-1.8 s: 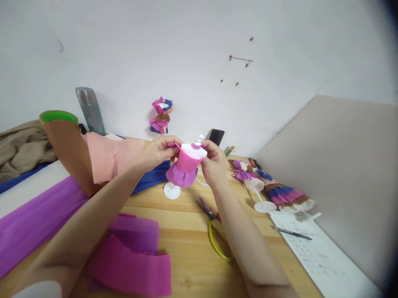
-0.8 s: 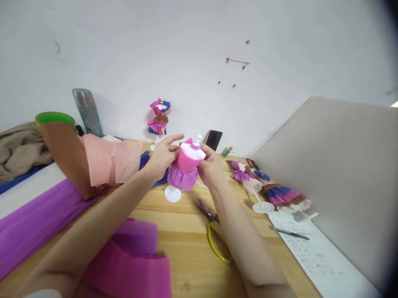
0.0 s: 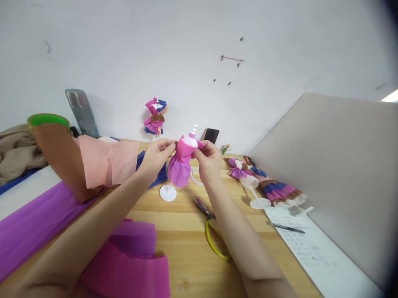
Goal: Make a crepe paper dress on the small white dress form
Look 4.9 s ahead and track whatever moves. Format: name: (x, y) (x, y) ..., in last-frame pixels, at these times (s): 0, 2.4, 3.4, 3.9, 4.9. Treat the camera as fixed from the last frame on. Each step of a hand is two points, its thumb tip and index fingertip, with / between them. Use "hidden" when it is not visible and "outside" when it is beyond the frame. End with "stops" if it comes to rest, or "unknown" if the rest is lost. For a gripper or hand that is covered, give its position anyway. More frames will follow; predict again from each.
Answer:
small white dress form with pink and purple crepe dress: (182, 161) (147, 246) (146, 244) (146, 244) (150, 246)
left hand: (181, 144)/(181, 146) (137, 235)/(130, 241) (122, 244)/(140, 245) (124, 243)/(142, 240) (130, 247)/(146, 242)
right hand: (190, 148)/(194, 149) (142, 224)/(139, 233) (145, 212)/(140, 208) (146, 213)/(139, 208) (152, 208)/(142, 202)

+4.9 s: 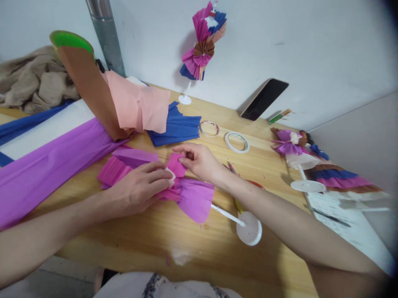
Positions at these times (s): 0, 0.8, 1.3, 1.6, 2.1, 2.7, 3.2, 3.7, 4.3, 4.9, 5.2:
left hand: (161, 187)/(177, 187) (169, 186)/(178, 185) (164, 183)/(176, 184) (163, 183)/(173, 185) (157, 183)/(167, 191) (164, 184)/(168, 192) (175, 183)/(178, 190) (174, 175)/(177, 179) (173, 173)/(175, 173) (171, 157)/(173, 153) (168, 185)/(177, 193)
right hand: (180, 160)/(170, 152) (181, 164)/(178, 166) (175, 175)/(172, 175) (175, 179)/(171, 180) (177, 182)/(169, 187) (182, 187)/(172, 201) (183, 191)/(181, 191) (180, 182)/(181, 180) (182, 180)/(181, 183) (183, 181)/(178, 185) (181, 182)/(176, 184)

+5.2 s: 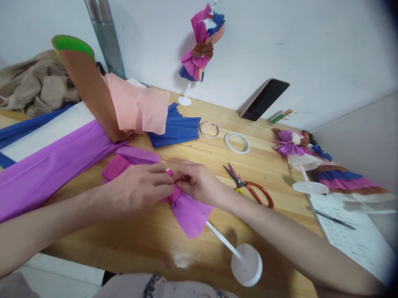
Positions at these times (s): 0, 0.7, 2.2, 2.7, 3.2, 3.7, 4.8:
small white dress form with pink and purple crepe dress: (175, 196) (175, 198) (175, 196) (182, 193) (183, 193) stops
left hand: (167, 187)/(176, 194) (160, 174)/(163, 172) (168, 172)/(155, 180) (167, 174)/(158, 182) (176, 198)/(180, 200) (180, 197)/(177, 201) (167, 160)/(174, 160)
right hand: (181, 183)/(176, 186) (176, 193)/(176, 193) (174, 205)/(178, 192) (185, 200)/(184, 190) (187, 201)/(187, 188) (207, 185)/(203, 180) (248, 200)/(236, 184)

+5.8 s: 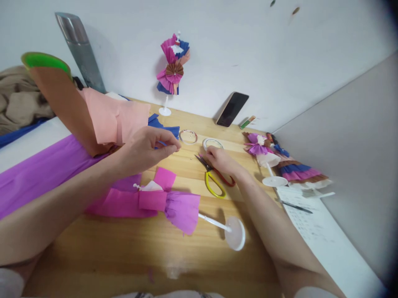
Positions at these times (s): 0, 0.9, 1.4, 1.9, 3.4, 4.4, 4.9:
white tape roll: (213, 146) (214, 146) (203, 124) (198, 133) (182, 150) (192, 142) (204, 139)
left hand: (177, 146)/(179, 152) (165, 133)/(169, 135) (170, 139)/(171, 137) (177, 148)/(178, 146) (170, 126)/(164, 145) (173, 142)/(173, 144) (195, 162)/(192, 154)
right hand: (204, 154)/(208, 159) (212, 152)/(212, 155) (217, 132)/(213, 133) (219, 143)/(213, 140) (195, 164)/(192, 161) (195, 155)/(193, 156) (193, 160)/(190, 162)

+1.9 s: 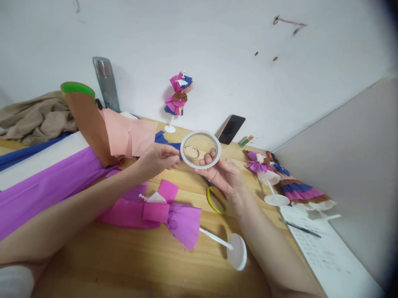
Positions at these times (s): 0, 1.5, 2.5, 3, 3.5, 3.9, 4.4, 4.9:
white tape roll: (200, 150) (188, 164) (197, 157) (208, 156) (196, 163) (199, 167) (198, 164) (197, 164)
left hand: (182, 161)/(183, 160) (177, 143)/(170, 158) (179, 156)/(179, 158) (197, 173)/(195, 167) (185, 170)/(185, 175) (183, 166)/(183, 163) (181, 167)/(181, 174) (180, 167)/(177, 176)
right hand: (218, 159)/(213, 156) (198, 176)/(195, 174) (198, 168)/(196, 169) (196, 172)/(193, 174) (210, 171)/(202, 153) (200, 170)/(200, 181) (195, 174)/(191, 178) (194, 175)/(192, 179)

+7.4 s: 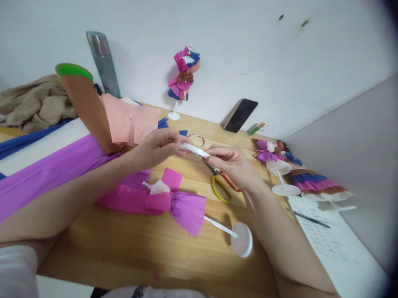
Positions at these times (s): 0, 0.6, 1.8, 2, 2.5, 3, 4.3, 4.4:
white tape roll: (195, 151) (197, 154) (196, 157) (196, 155) (195, 157) (207, 168) (201, 166) (203, 163)
right hand: (203, 160)/(201, 159) (205, 162)/(202, 162) (208, 168)/(204, 169) (207, 166)/(204, 168) (208, 167)/(204, 169) (214, 165)/(209, 168) (216, 156)/(212, 158) (222, 154)/(215, 155)

